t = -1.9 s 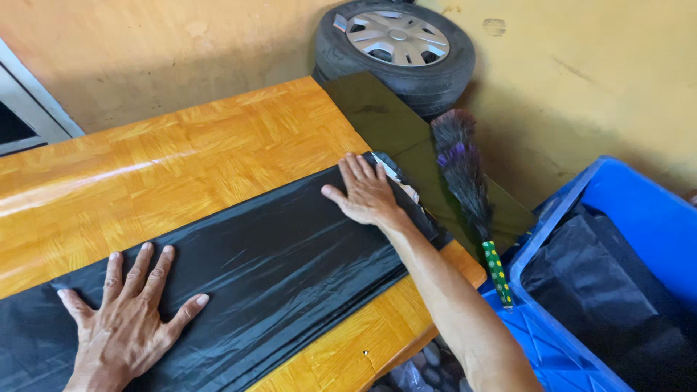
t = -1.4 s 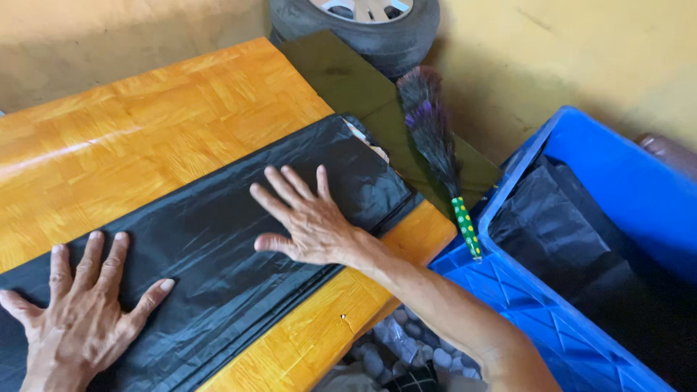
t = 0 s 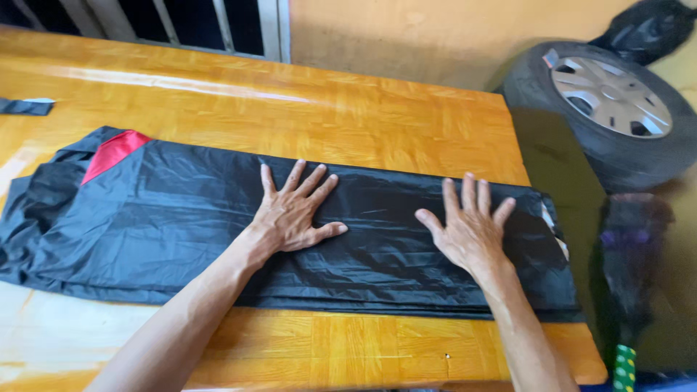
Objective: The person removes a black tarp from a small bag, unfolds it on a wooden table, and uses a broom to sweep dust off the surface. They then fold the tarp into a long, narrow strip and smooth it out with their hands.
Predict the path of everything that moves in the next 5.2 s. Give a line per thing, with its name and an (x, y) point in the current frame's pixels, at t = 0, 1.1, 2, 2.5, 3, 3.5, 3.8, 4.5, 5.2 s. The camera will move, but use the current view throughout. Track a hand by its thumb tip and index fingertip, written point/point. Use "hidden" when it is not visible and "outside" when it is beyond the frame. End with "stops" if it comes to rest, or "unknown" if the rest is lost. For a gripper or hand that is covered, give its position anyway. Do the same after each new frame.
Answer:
folded black tarp with red patch: (292, 231) (292, 231) (292, 231) (292, 231) (312, 211) (327, 207) (333, 208) (285, 228) (293, 240)
left hand: (346, 235)/(337, 185) (276, 326)/(284, 268) (259, 293)/(273, 266) (359, 297)/(361, 244) (501, 267)/(502, 255) (500, 255)/(521, 209) (493, 256)/(534, 225) (498, 242)/(511, 232) (249, 308)/(265, 279)
right hand: (423, 216)/(448, 189) (353, 203)/(371, 174) (471, 313)/(491, 267) (490, 313)/(522, 274) (519, 297)/(567, 271) (498, 264)/(501, 256) (503, 262)/(505, 262) (452, 330)/(469, 291) (403, 305)/(383, 286)

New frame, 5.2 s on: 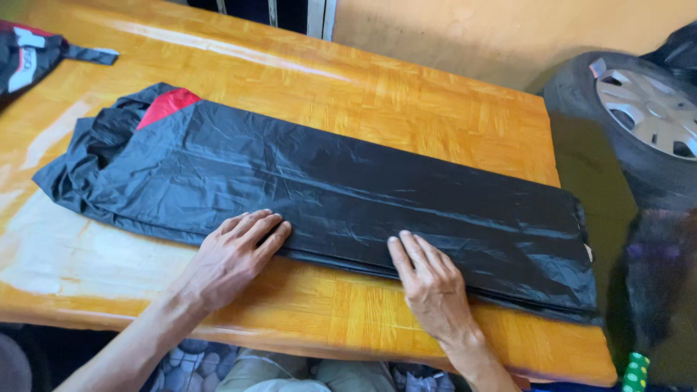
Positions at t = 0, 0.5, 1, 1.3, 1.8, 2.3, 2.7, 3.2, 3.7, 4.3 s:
folded black tarp with red patch: (314, 198) (289, 217) (279, 233) (283, 207) (276, 202) (286, 194) (301, 204) stops
left hand: (268, 256)/(285, 231) (166, 230)/(207, 183) (249, 155)/(250, 160) (284, 136)/(280, 137) (282, 148)/(276, 149) (281, 150)/(274, 150) (360, 210)/(367, 168) (366, 216)/(372, 168) (369, 218)/(372, 169) (369, 224)/(372, 171)
right hand: (411, 269)/(395, 249) (580, 291)/(557, 264) (436, 195)/(428, 190) (427, 185)/(422, 174) (350, 197)/(365, 161) (498, 195)/(521, 182) (499, 194)/(523, 182) (420, 240)/(434, 201) (546, 250)/(569, 239) (528, 277)/(553, 264)

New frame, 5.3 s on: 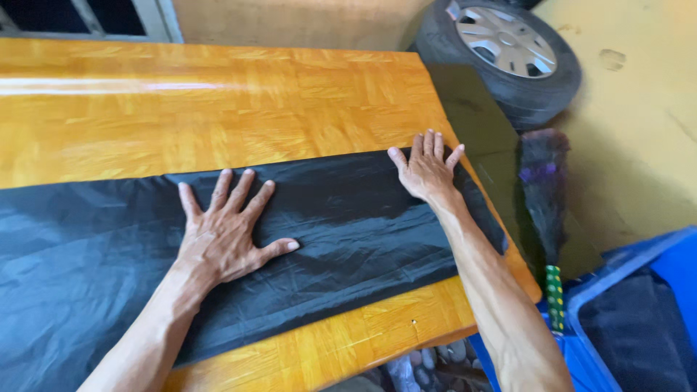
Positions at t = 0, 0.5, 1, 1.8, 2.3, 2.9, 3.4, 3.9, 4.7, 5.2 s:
folded black tarp with red patch: (185, 267) (185, 267) (185, 267) (185, 267) (185, 267) (185, 267) (185, 267) (185, 267) (180, 268) (154, 219)
left hand: (299, 253)/(274, 194) (248, 225)/(229, 186) (78, 225)/(17, 201) outside (254, 276)/(194, 240) outside (115, 290)/(77, 255) (42, 247)/outside (107, 236)/(101, 213) (26, 164)/outside
right hand: (389, 158)/(413, 143) (252, 209)/(260, 175) (239, 222)/(256, 180) (237, 232)/(250, 178) (242, 233)/(250, 180) (240, 235)/(250, 181) (232, 234)/(250, 181) (243, 231)/(260, 176) (339, 205)/(333, 169) (373, 154)/(383, 140)

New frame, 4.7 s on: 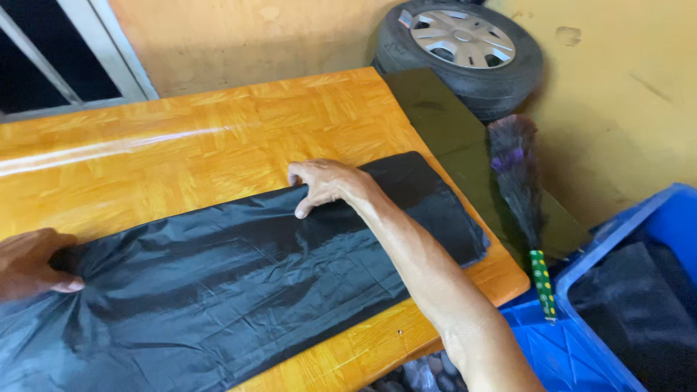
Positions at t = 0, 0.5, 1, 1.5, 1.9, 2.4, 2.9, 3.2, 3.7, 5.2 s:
folded black tarp with red patch: (158, 310) (106, 269) (143, 319) (145, 329) stops
left hand: (86, 292)/(78, 271) outside outside (144, 369)/(125, 312) (198, 338)/(182, 272) (179, 315)/(148, 273) (152, 305)/(128, 274) (15, 318)/outside outside outside
right hand: (302, 222)/(294, 189) (318, 169)/(325, 154) (371, 284)/(365, 296) (296, 305)/(297, 245) (283, 281)/(287, 230) (337, 251)/(358, 210) (165, 298)/(157, 259) (165, 299)/(158, 259) (154, 329)/(156, 262) outside/(1, 314)

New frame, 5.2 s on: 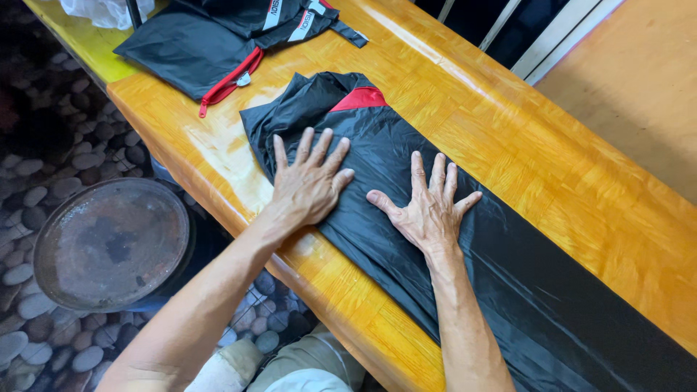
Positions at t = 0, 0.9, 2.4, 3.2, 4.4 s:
left hand: (355, 179)/(348, 151) (382, 189)/(388, 151) (529, 336)/(551, 292) (529, 342)/(543, 294) (382, 179)/(368, 136)
right hand: (372, 200)/(416, 161) (394, 270)/(431, 217) (681, 374)/outside outside outside

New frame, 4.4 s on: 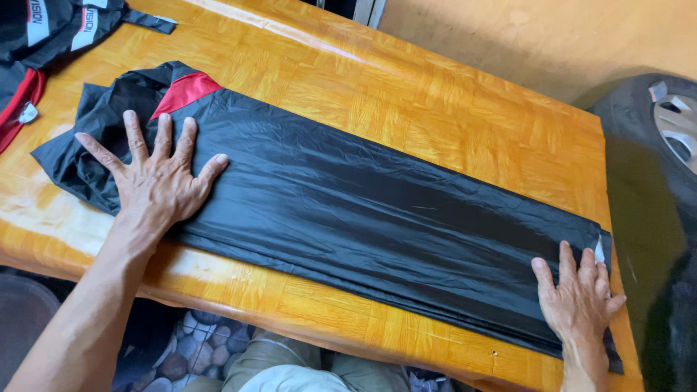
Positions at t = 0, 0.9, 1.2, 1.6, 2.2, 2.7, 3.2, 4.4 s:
left hand: (227, 161)/(197, 123) (217, 129)/(203, 85) (214, 129)/(207, 91) (214, 119)/(204, 83) (188, 104)/(180, 78) (23, 28)/(51, 32) (362, 237)/(373, 196) (364, 251)/(371, 199)
right hand: (539, 266)/(565, 251) (540, 263)/(569, 249) (540, 263)/(570, 249) (540, 265)/(569, 249) (542, 270)/(574, 249) (537, 267)/(570, 251) (532, 267)/(564, 250) (533, 279)/(566, 263)

